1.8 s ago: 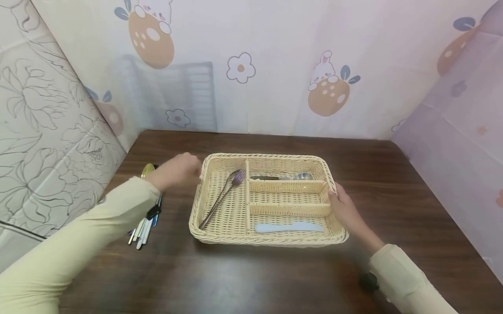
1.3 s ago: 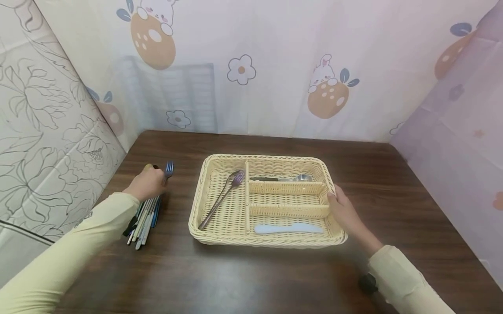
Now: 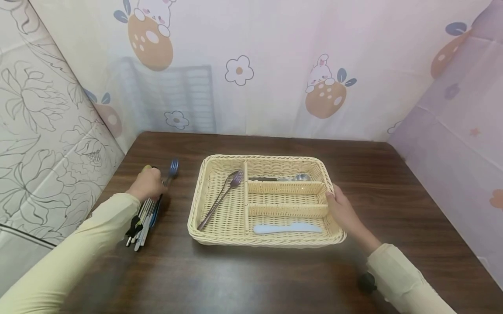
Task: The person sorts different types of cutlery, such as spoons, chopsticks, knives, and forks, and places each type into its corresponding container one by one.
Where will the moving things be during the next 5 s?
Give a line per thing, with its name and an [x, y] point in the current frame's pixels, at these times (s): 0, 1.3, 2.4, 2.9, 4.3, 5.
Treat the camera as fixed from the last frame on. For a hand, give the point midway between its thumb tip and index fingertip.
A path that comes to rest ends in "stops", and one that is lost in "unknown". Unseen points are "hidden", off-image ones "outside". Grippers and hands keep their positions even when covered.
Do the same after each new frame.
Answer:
blue metal fork: [163, 193] [212, 187] [221, 197] [221, 197] [224, 203] [224, 203]
gold spoon: [146, 168] [146, 168] [146, 168] [146, 168] [146, 168] [133, 201]
left hand: [168, 192] [214, 187] [223, 193] [225, 193] [184, 173] [142, 195]

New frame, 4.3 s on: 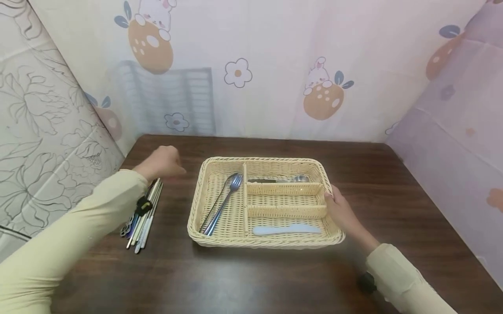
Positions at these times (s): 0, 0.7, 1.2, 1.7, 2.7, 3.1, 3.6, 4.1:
gold spoon: [127, 227] [136, 203] [135, 202] [134, 201] [136, 191] [146, 180] [172, 168] [202, 170]
left hand: [184, 175] [142, 197] [140, 201] [139, 201] [140, 194] [149, 182] [176, 171] [204, 165]

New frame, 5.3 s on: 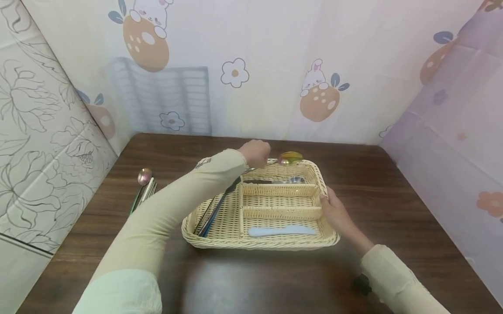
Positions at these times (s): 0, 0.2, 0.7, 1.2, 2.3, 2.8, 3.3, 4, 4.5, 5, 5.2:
gold spoon: [261, 167] [271, 167] [275, 175] [280, 182] stops
iridescent spoon: [138, 195] [138, 195] [138, 195] [138, 195] [138, 195] [138, 195] [132, 203] [129, 196] [137, 184] [171, 164] [185, 162]
left hand: [267, 161] [278, 162] [283, 169] [282, 176] [171, 165] [139, 192] [141, 196] [136, 194] [149, 179] [183, 165] [198, 162]

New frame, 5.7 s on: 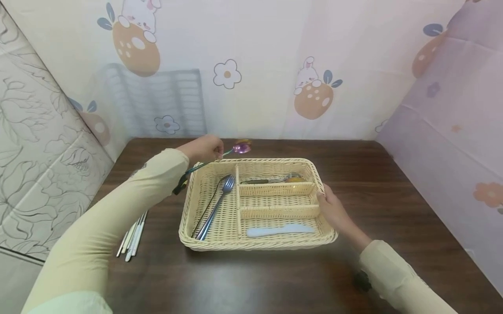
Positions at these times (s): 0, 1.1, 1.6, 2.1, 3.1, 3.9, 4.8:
iridescent spoon: [213, 160] [273, 173] [276, 178] [278, 178] [273, 178] stops
cream-handled metal chopstick: [124, 241] [124, 241] [124, 241] [124, 241] [124, 241] [122, 222] [159, 179]
left hand: [228, 158] [283, 166] [287, 171] [289, 170] [148, 190] [139, 207] [171, 177]

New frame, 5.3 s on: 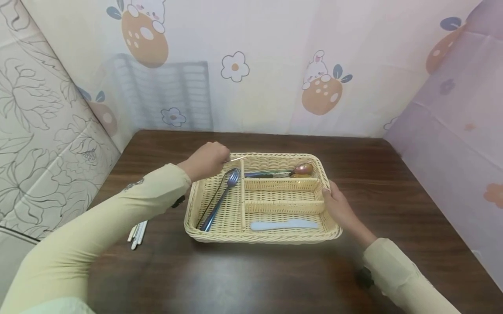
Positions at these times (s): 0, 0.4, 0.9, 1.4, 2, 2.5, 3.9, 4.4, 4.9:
cream-handled metal chopstick: [215, 165] [255, 175] [280, 185] [282, 190] [282, 196] [280, 199] stops
cream-handled metal chopstick: [151, 201] [151, 201] [151, 201] [151, 201] [151, 201] [151, 201] [141, 197] [168, 174] [236, 179]
left hand: [223, 161] [269, 165] [298, 184] [303, 189] [303, 194] [236, 176] [149, 197] [177, 177] [237, 178]

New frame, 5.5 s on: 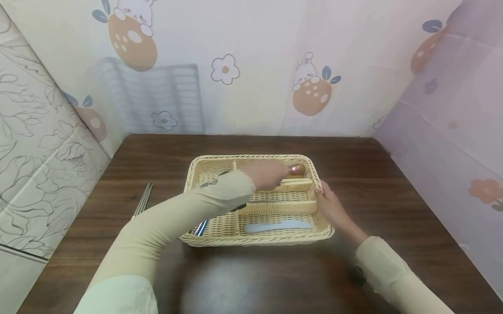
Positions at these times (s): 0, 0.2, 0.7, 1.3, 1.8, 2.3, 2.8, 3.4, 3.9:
cream-handled metal chopstick: [273, 182] [276, 188] [275, 195] stops
cream-handled metal chopstick: [141, 203] [141, 203] [141, 203] [141, 203] [141, 203] [141, 203] [141, 203] [121, 218] [121, 198]
left hand: [288, 183] [290, 185] [290, 192] [290, 194] [257, 174] [153, 184] [136, 202] [135, 206] [143, 192]

